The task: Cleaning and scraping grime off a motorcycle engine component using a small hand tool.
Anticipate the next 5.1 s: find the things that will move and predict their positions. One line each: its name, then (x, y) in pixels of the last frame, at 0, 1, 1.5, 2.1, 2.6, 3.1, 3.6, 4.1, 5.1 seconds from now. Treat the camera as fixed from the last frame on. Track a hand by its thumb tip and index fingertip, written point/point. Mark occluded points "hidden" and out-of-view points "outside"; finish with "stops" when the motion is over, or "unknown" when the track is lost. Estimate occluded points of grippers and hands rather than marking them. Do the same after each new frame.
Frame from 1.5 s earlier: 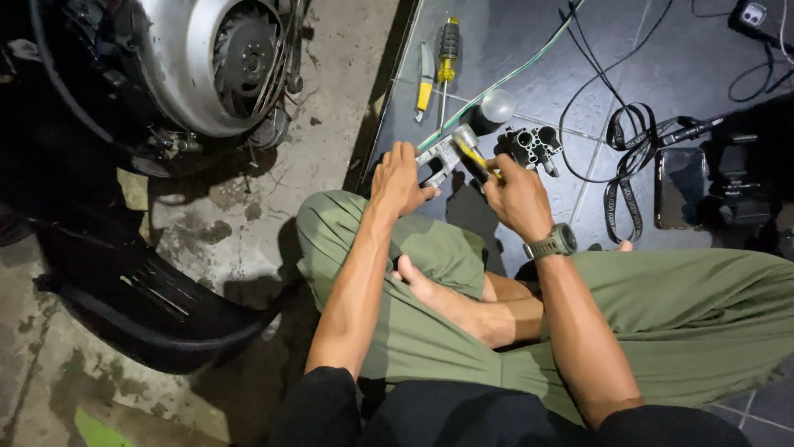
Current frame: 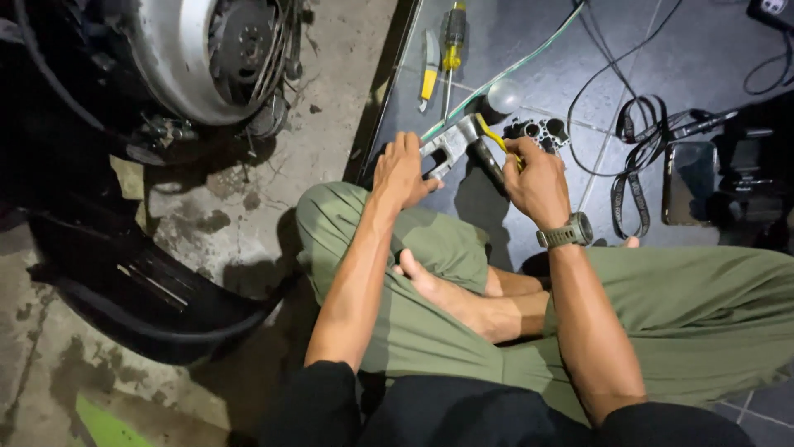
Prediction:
yellow-handled wire brush: (501, 143) (499, 136) (498, 131) (496, 129) (490, 121) (493, 121) (502, 118) (498, 126) (497, 118)
right hand: (513, 160)/(505, 148) (504, 151)/(500, 144) (506, 149)/(501, 140) (501, 144)/(499, 138) (497, 135)/(494, 128) (499, 137)/(496, 126) (510, 135)/(506, 125) (507, 143)/(504, 138) (501, 127)/(501, 126)

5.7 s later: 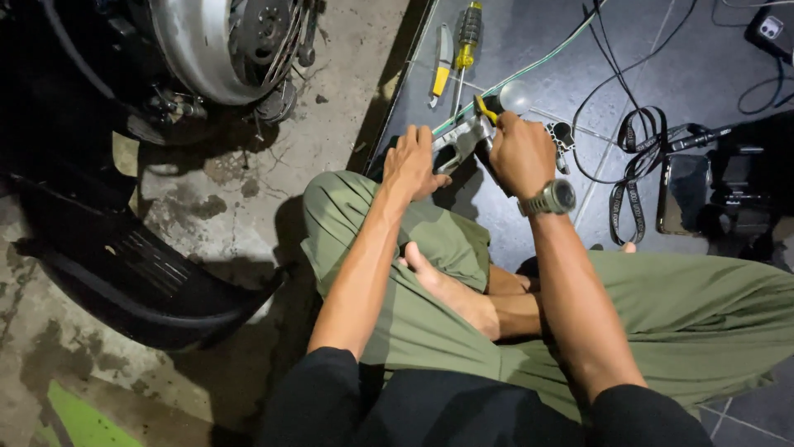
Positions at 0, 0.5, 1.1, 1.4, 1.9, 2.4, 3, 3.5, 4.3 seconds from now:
yellow-handled wire brush: (495, 119) (505, 121) (498, 129) (493, 145) (484, 150) (484, 148) (486, 156) (480, 161) (482, 167)
right hand: (500, 132)/(497, 129) (513, 137)/(509, 130) (501, 147)/(500, 138) (497, 161)/(496, 152) (491, 171)/(485, 156) (489, 167)/(485, 155) (490, 173)/(487, 162) (489, 180)/(486, 170) (491, 185)/(487, 175)

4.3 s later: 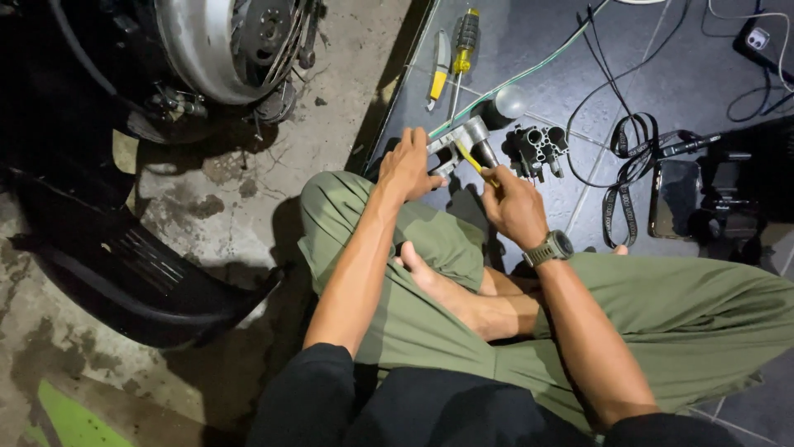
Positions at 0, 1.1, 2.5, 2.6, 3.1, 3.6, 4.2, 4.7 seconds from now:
yellow-handled wire brush: (479, 169) (482, 169) (472, 181) (469, 193) (481, 168) (473, 184) (473, 181) (477, 175)
right hand: (488, 187)/(484, 177) (490, 187)/(487, 176) (472, 203)/(476, 189) (469, 212)/(474, 199) (480, 189)/(484, 176) (475, 203)/(478, 192) (476, 200)/(478, 187) (480, 192)/(480, 178)

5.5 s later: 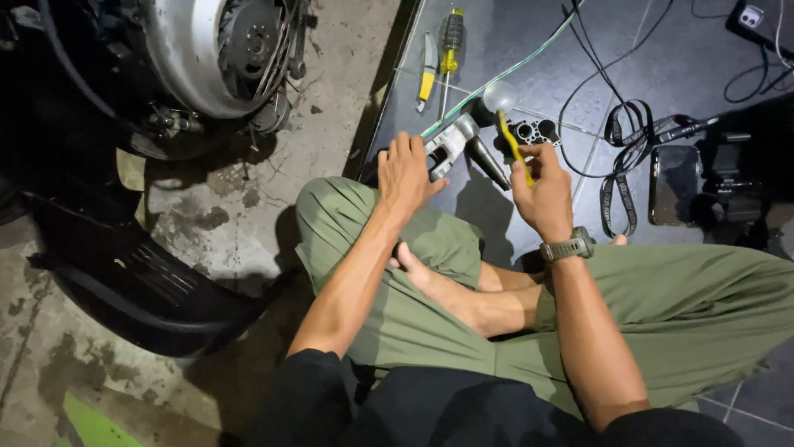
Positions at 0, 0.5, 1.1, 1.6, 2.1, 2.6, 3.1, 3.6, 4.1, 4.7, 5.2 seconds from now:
yellow-handled wire brush: (516, 149) (535, 143) (558, 129) (489, 171) (487, 166) (487, 168) (477, 181) (490, 169) (482, 177) (490, 170) (499, 161)
left hand: (442, 186)/(420, 149) (443, 181)/(421, 147) (439, 173)/(435, 161) (432, 167)/(435, 162) (430, 167)/(432, 159) (435, 186)/(430, 155) stops
right hand: (519, 167)/(522, 151) (537, 163)/(541, 148) (560, 150)/(566, 131) (499, 187)/(496, 175) (497, 183)/(493, 173) (496, 188)/(494, 178) (488, 199)/(480, 188) (503, 185)/(497, 176) (492, 189)/(489, 181) (502, 182)/(497, 176) (512, 174)/(507, 169)

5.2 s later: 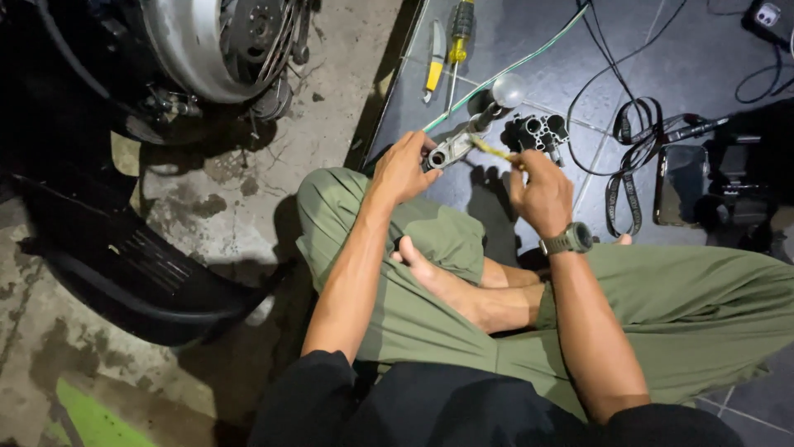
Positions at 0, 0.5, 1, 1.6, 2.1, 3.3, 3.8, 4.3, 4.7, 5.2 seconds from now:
yellow-handled wire brush: (505, 155) (496, 165) (489, 164) (483, 168) (498, 158) (499, 160) (491, 167) (475, 164) (472, 166) (466, 179)
right hand: (518, 169)/(513, 164) (505, 177)/(500, 169) (501, 179)/(496, 171) (496, 183)/(491, 175) (507, 174)/(504, 166) (508, 169)/(510, 164) (495, 175)/(500, 172) (477, 175)/(477, 161) (475, 181)/(478, 174) (467, 193)/(469, 187)

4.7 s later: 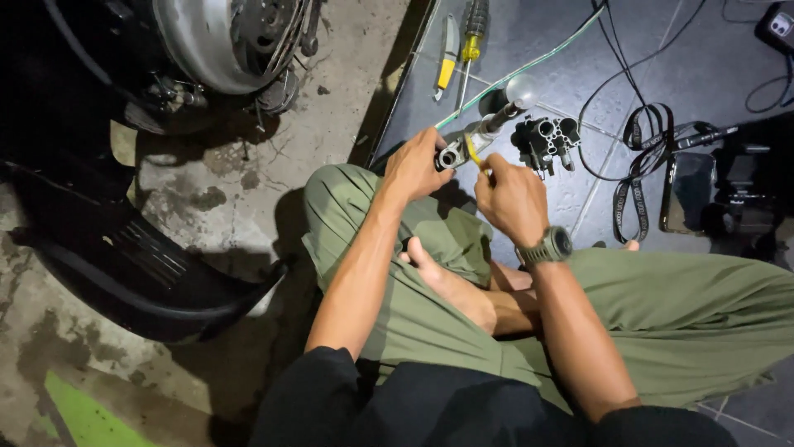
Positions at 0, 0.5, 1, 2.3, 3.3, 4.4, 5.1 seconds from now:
yellow-handled wire brush: (481, 164) (475, 177) (475, 159) (473, 178) (486, 151) (491, 146) (492, 145)
right hand: (484, 179)/(487, 173) (476, 191)/(477, 186) (479, 174)/(481, 169) (476, 193)/(477, 187) (492, 166)/(487, 156) (499, 163)/(491, 152) (501, 159)/(494, 153)

